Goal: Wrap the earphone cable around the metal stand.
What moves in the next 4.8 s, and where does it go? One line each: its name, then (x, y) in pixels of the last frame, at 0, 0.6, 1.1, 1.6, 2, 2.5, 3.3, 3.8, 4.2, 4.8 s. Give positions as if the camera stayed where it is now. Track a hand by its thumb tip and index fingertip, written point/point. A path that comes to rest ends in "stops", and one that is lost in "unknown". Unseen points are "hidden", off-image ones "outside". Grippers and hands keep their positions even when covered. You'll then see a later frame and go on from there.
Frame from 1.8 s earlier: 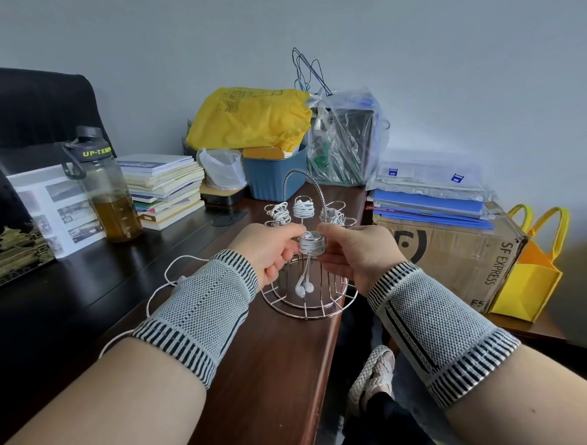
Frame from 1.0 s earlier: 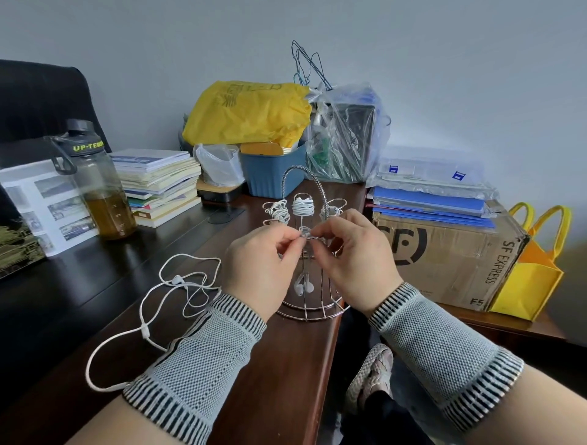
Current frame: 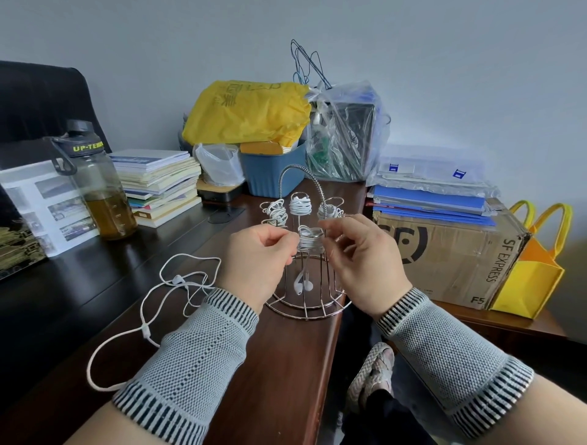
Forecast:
metal wire stand: (306, 260) (306, 260) (306, 260) (306, 260) (306, 260) (305, 257) (300, 238) (295, 232) stops
white earphones with long cable: (168, 298) (168, 298) (168, 298) (168, 298) (168, 298) (168, 298) (168, 298) (168, 298) (180, 309) (179, 308)
coiled white earphones: (310, 241) (308, 242) (310, 243) (310, 244) (311, 244) (311, 228) stops
left hand: (293, 235)/(299, 241) (308, 276)/(295, 298) (302, 285)/(311, 287) (296, 287)/(305, 289) (302, 290)/(304, 291) (281, 277)/(280, 266) (285, 283)/(297, 273) (220, 254)/(229, 254) (180, 273)/(184, 288) (184, 271)/(193, 265)
right hand: (323, 236)/(317, 225) (326, 278)/(321, 277) (306, 273)/(300, 275) (311, 278)/(317, 288) (311, 278)/(320, 285) (304, 303)/(327, 281) (314, 280)/(307, 281) (258, 277)/(247, 265) (214, 302)/(204, 296) (218, 291)/(220, 294)

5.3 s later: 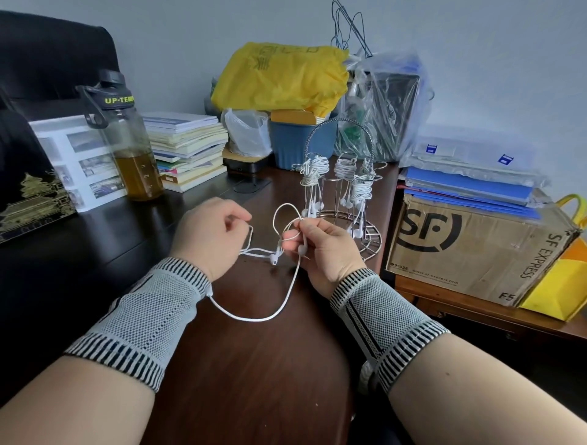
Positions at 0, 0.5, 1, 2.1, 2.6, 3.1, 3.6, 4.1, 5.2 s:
white earphones with long cable: (271, 257) (280, 254) (262, 250) (286, 254) (298, 268) (265, 246) (259, 242) (248, 246) (266, 252)
left hand: (235, 216)/(248, 214) (277, 259)/(276, 261) (231, 207)/(233, 205) (285, 223)/(296, 237) (297, 227)/(297, 224) (323, 164)/(321, 175) (344, 116)/(345, 142) (310, 160)/(317, 171) (314, 196)/(320, 212)
right hand: (297, 223)/(292, 226) (298, 223)/(293, 227) (291, 224)/(289, 229) (281, 220)/(285, 217) (295, 213)/(306, 219) (363, 195)/(371, 189) (348, 137)/(349, 150) (332, 146)/(326, 156) (346, 159)/(342, 166)

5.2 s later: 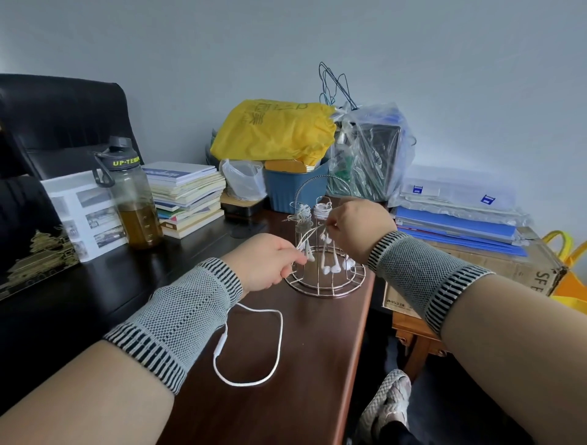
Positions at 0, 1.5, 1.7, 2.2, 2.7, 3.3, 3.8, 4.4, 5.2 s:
white earphones with long cable: (252, 310) (258, 336) (255, 333) (271, 265) (312, 302) (295, 260) (265, 310) (288, 272) (314, 255)
left hand: (298, 253)/(305, 267) (317, 267)/(320, 271) (316, 269)/(318, 283) (241, 245)/(237, 249) (311, 259)/(312, 266) (236, 237)/(230, 240) (303, 258)/(301, 263) (265, 241)/(263, 246) (235, 238)/(234, 250)
right hand: (328, 216)/(326, 220) (309, 286)/(297, 232) (303, 282)/(298, 250) (324, 290)/(355, 314) (304, 265)/(308, 277) (369, 283)/(374, 304) (307, 262)/(311, 278) (318, 258)/(319, 242) (391, 253)/(392, 281)

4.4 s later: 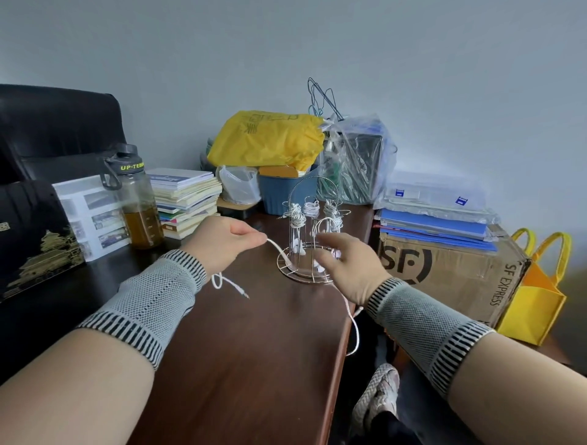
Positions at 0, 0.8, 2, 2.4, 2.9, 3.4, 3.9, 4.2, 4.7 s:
white earphones with long cable: (286, 259) (308, 245) (340, 312) (337, 311) (342, 311) (332, 306) (324, 257) (342, 311) (340, 313)
left hand: (266, 232)/(264, 237) (238, 231)/(237, 242) (321, 233)/(315, 232) (326, 239)/(323, 249) (313, 232)/(316, 236) (322, 235)/(331, 237) (328, 236)/(335, 232) (330, 238)/(333, 244) (306, 239)/(317, 239)
right hand: (312, 245)/(313, 234) (374, 241)/(376, 264) (340, 237)/(334, 236) (334, 249)/(327, 261) (360, 250)/(353, 260) (316, 249)/(313, 261) (332, 260)/(328, 271) (346, 235)/(343, 245) (340, 223)/(340, 236)

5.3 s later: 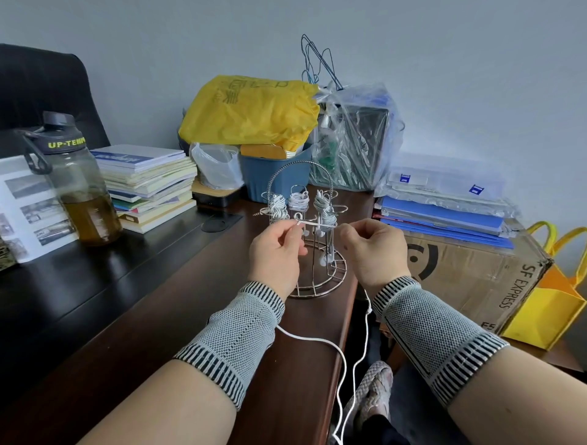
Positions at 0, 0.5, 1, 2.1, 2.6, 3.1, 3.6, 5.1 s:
white earphones with long cable: (330, 342) (334, 344) (337, 346) (341, 352) (336, 348) (387, 346) (323, 239) (390, 320)
left hand: (295, 225)/(303, 223) (292, 228)/(297, 220) (311, 229)/(313, 228) (310, 233)/(316, 233) (308, 227)/(313, 235) (308, 226)/(314, 236) (308, 226)/(312, 239) (308, 232)/(315, 235)
right hand: (341, 223)/(340, 237) (347, 225)/(348, 239) (346, 199)/(349, 210) (326, 233)/(320, 238) (342, 224)/(356, 241) (350, 207)/(364, 219) (300, 203)/(314, 210) (351, 208)/(357, 221)

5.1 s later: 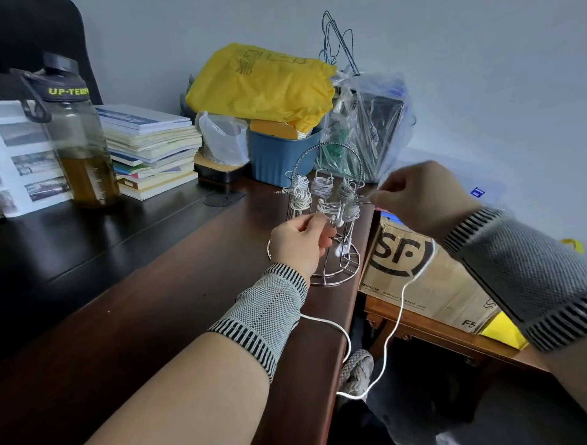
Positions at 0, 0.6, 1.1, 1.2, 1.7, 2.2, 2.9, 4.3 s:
white earphones with long cable: (399, 307) (333, 215) (335, 327) (336, 326) (335, 219) (331, 211) stops
left hand: (321, 214)/(329, 217) (322, 213)/(327, 218) (316, 232)/(322, 235) (319, 224)/(327, 225) (324, 216)/(328, 219) (325, 217)/(327, 219) (321, 215)/(326, 220) (333, 221)/(332, 229)
right hand: (371, 193)/(378, 207) (323, 182)/(332, 183) (315, 223)/(318, 222) (321, 226)/(328, 229) (364, 239)/(366, 250) (356, 194)/(368, 205) (348, 187)/(365, 200) (331, 192)/(355, 196)

